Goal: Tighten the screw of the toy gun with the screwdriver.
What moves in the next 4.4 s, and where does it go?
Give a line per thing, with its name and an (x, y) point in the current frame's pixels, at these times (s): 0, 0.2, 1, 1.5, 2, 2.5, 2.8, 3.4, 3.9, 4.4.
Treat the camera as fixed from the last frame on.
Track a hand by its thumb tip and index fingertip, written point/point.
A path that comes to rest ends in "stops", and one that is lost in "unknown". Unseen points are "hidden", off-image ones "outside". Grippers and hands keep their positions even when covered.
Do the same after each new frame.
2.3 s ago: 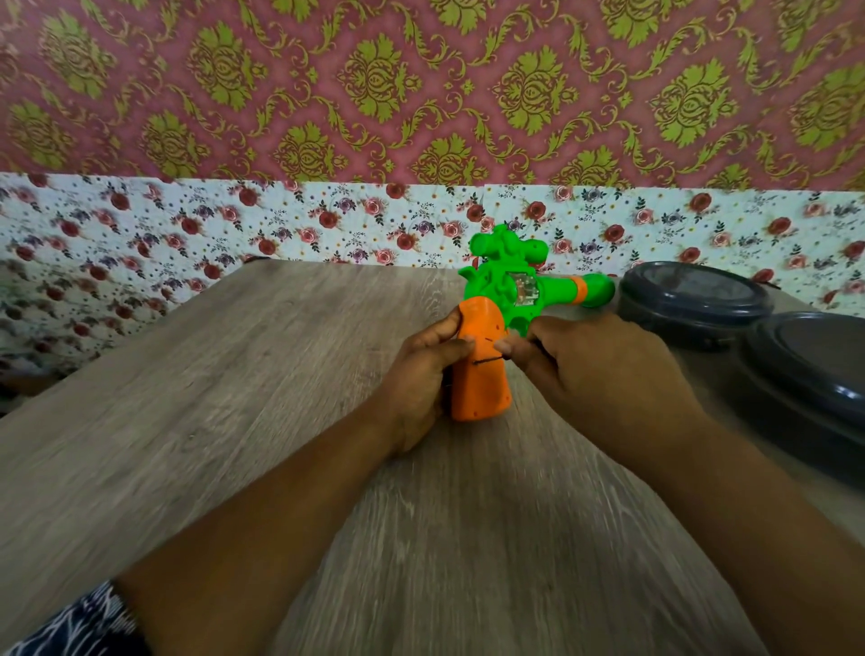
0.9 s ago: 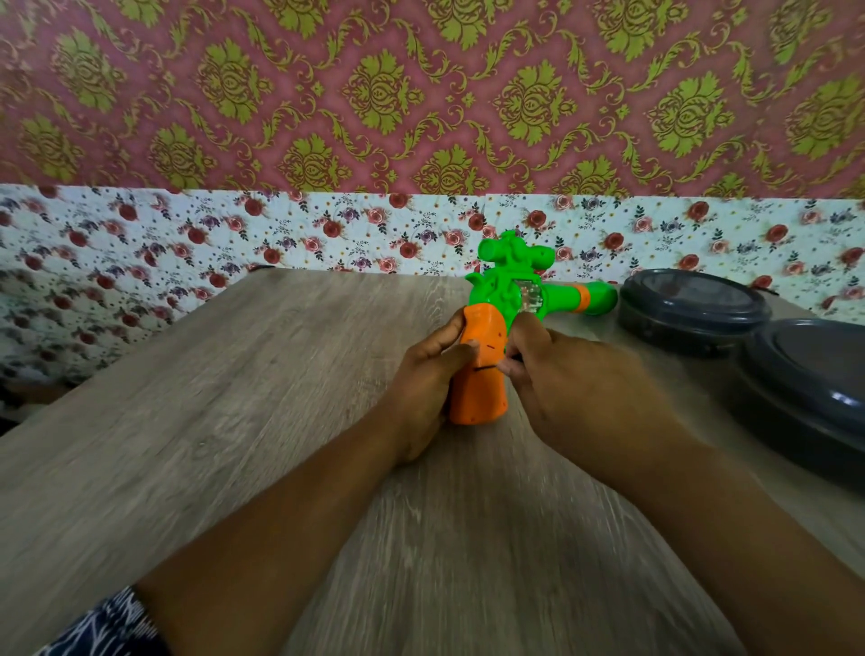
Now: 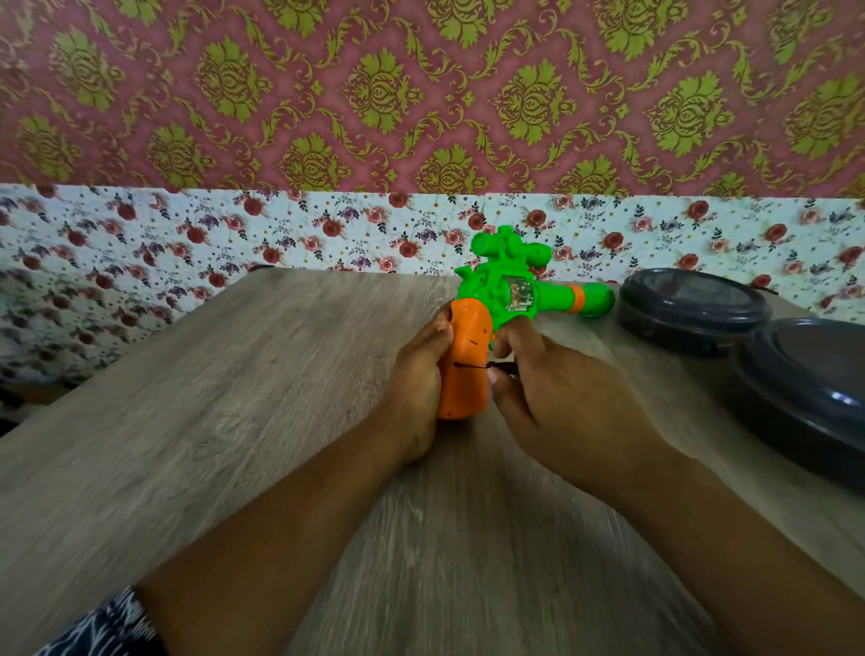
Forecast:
small black-handled screwdriver: (497, 367) (493, 368) (485, 374) (488, 372) (505, 380) (488, 382) (504, 376) (506, 371) (488, 371) (510, 381)
right hand: (484, 356)/(492, 337) (499, 386)/(504, 367) (485, 366)/(509, 376) (498, 395)/(495, 369) (486, 371)/(500, 383) (480, 377)/(485, 363) (489, 379)/(479, 358) (494, 367)/(481, 369) (507, 383)/(503, 379) (488, 373)/(493, 370)

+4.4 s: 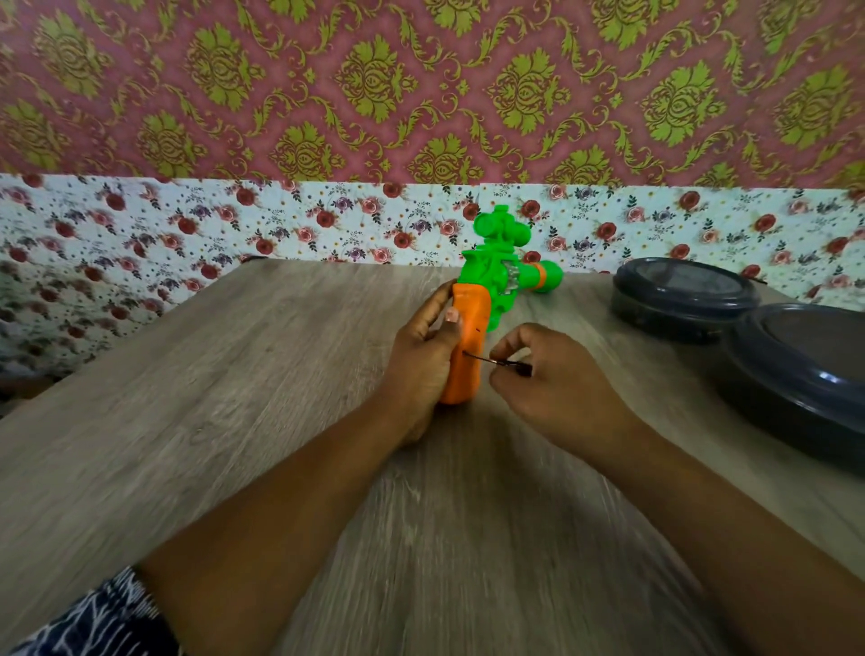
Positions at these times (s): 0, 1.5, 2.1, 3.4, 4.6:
small black-handled screwdriver: (506, 364) (489, 361) (500, 361) (495, 368) (488, 368)
left hand: (459, 309)/(454, 279) (487, 312)/(486, 287) stops
right hand: (485, 357)/(489, 353) (509, 372)/(508, 370) (507, 358)/(518, 364) (498, 371)/(502, 377) (488, 377)/(495, 373)

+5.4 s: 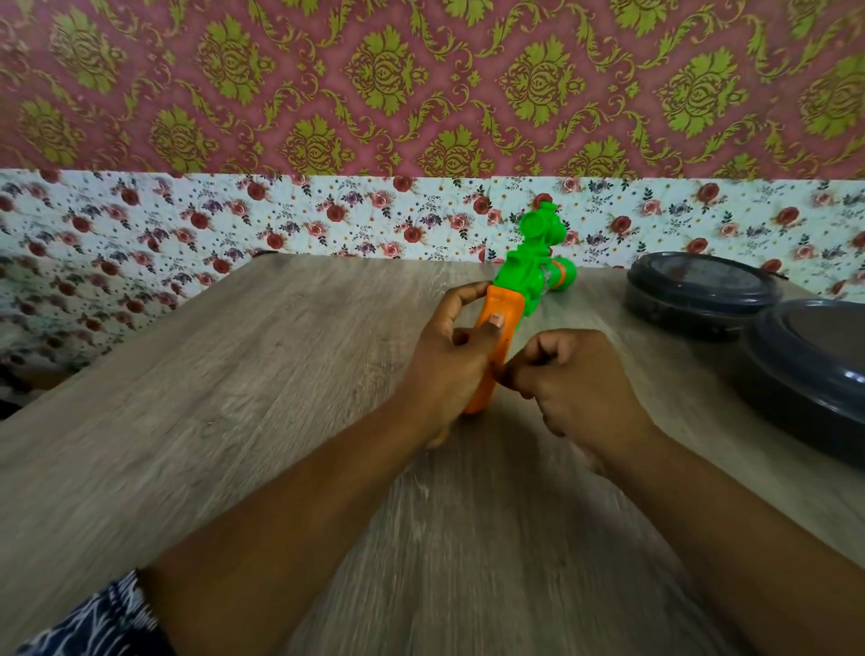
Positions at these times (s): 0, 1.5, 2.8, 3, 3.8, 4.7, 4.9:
green and orange toy gun: (523, 284) (507, 278) stops
small black-handled screwdriver: hidden hidden (491, 353) hidden hidden (491, 355) (508, 360)
left hand: (504, 309)/(504, 279) (482, 304)/(481, 281) (479, 305)/(480, 284) (483, 305)/(483, 284) (484, 300)/(484, 279) (486, 306)/(486, 285) (490, 306)/(484, 287)
right hand: (498, 372)/(510, 379) (502, 383)/(501, 353) (504, 381)/(509, 351) (513, 356)/(503, 349) (506, 374)/(505, 341) (512, 375)/(508, 348) (498, 359)/(496, 342)

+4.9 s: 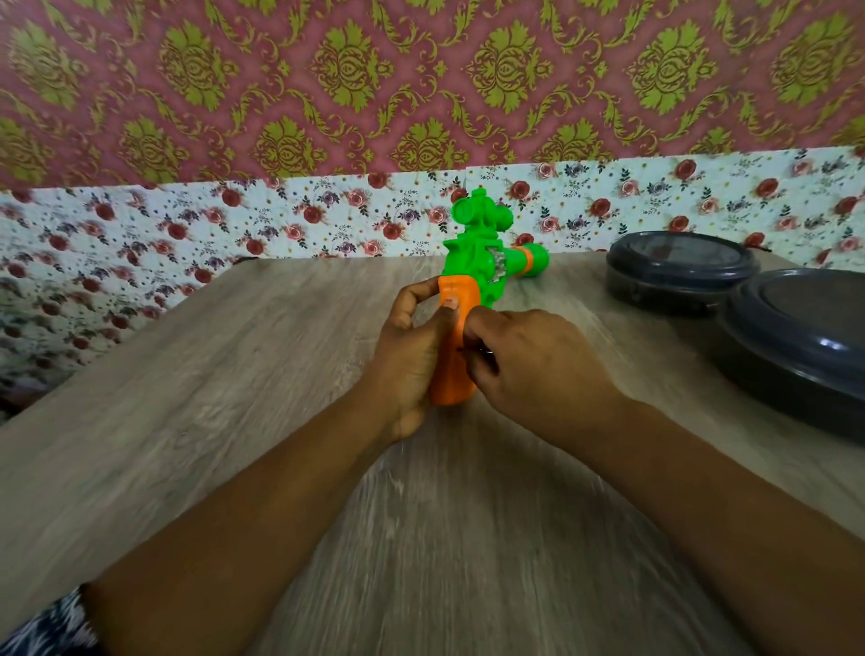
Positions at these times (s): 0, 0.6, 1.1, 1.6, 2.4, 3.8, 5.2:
green and orange toy gun: (480, 271) (483, 271) (485, 272) (483, 271) (439, 287) (411, 311) (411, 311)
small black-handled screwdriver: (480, 350) (480, 350) (473, 349) (467, 349) hidden (596, 350) (783, 360)
left hand: (460, 298)/(455, 278) (462, 302)/(462, 279) (472, 304)/(466, 280) (468, 304)/(463, 278) (425, 299)/(417, 317) (566, 422)/(544, 375) (577, 409)/(540, 386)
right hand: (469, 350)/(468, 333) (467, 332)/(464, 306) (474, 347)/(477, 357) (481, 371)/(481, 348) (455, 367)/(460, 373) (572, 341)/(566, 362) (738, 346)/(732, 371)

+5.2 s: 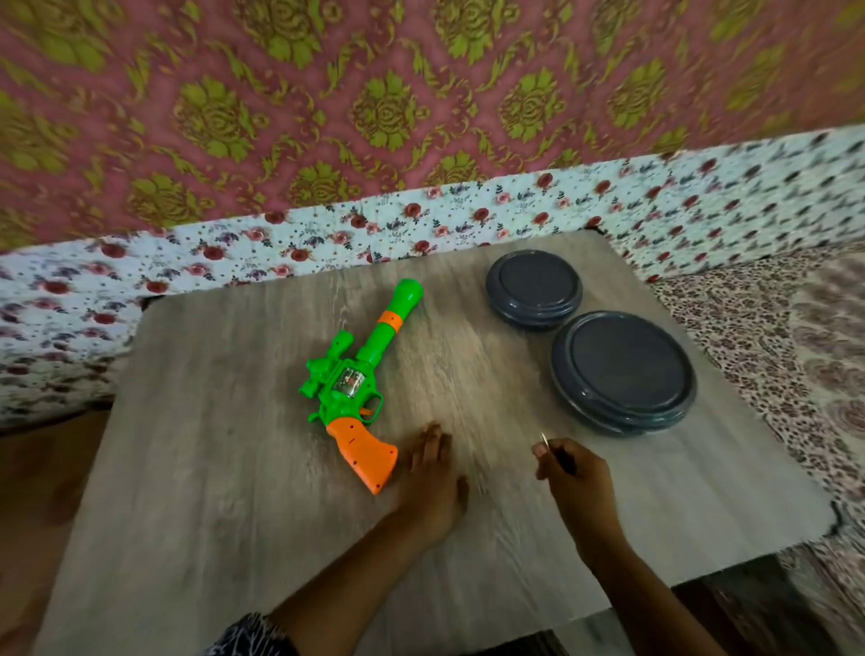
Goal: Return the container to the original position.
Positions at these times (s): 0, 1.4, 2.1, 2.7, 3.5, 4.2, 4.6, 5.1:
small black-handled screwdriver: (554, 453) (704, 410) (554, 465) (489, 417) (187, 484) hidden hidden hidden
small round grey lidded container: (534, 288) (521, 293) (306, 400) (215, 437) outside outside outside outside
large round grey lidded container: (623, 371) (623, 374) (475, 418) (402, 397) (81, 490) outside outside outside
left hand: (465, 472)/(445, 432) (521, 311)/(512, 316) (286, 442)/(291, 451) (197, 491)/(203, 486) outside outside outside outside
right hand: (538, 441)/(533, 461) (670, 399)/(681, 416) (522, 453)/(536, 480) (452, 413)/(471, 433) (153, 493)/(170, 504) outside outside outside

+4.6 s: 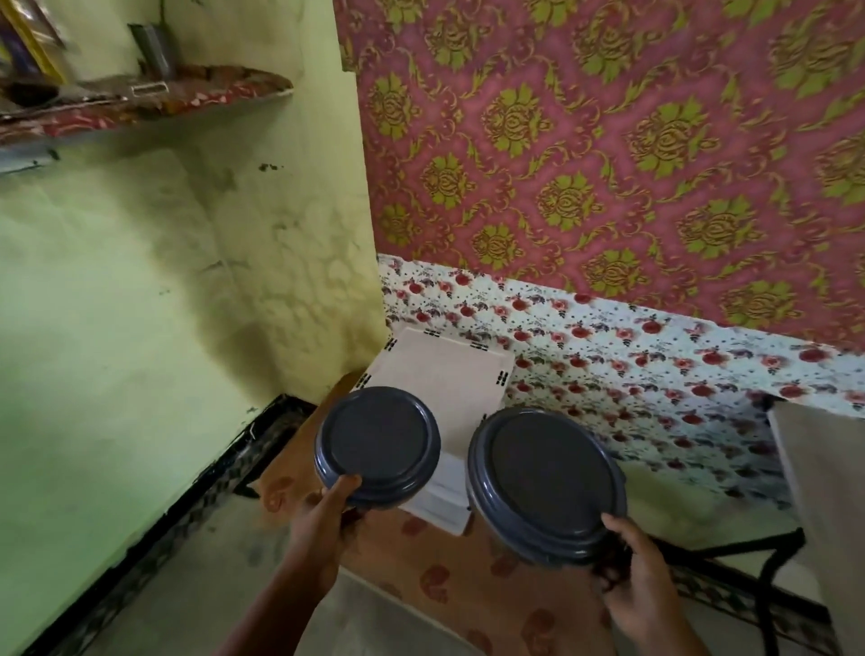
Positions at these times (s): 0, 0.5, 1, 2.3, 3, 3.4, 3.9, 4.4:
small black-handled screwdriver: hidden hidden (485, 620) hidden hidden (374, 445) (371, 380) (363, 387)
small round grey lidded container: (377, 445) (430, 396) (439, 388) stops
large round grey lidded container: (546, 484) (507, 496) (426, 532) (406, 456) (405, 455) (380, 424) stops
left hand: (360, 476)/(362, 474) (406, 404)/(403, 413) (415, 392)/(406, 416) (390, 456)/(388, 450) (389, 461)/(384, 447) (345, 448)/(332, 413) (354, 422)/(350, 388) (354, 424)/(353, 389)
right hand: (597, 513)/(599, 517) (550, 529)/(552, 539) (458, 586)/(462, 609) (442, 476)/(440, 490) (445, 488)/(436, 493) (370, 443)/(370, 440) (367, 382)/(374, 378) (357, 388)/(372, 377)

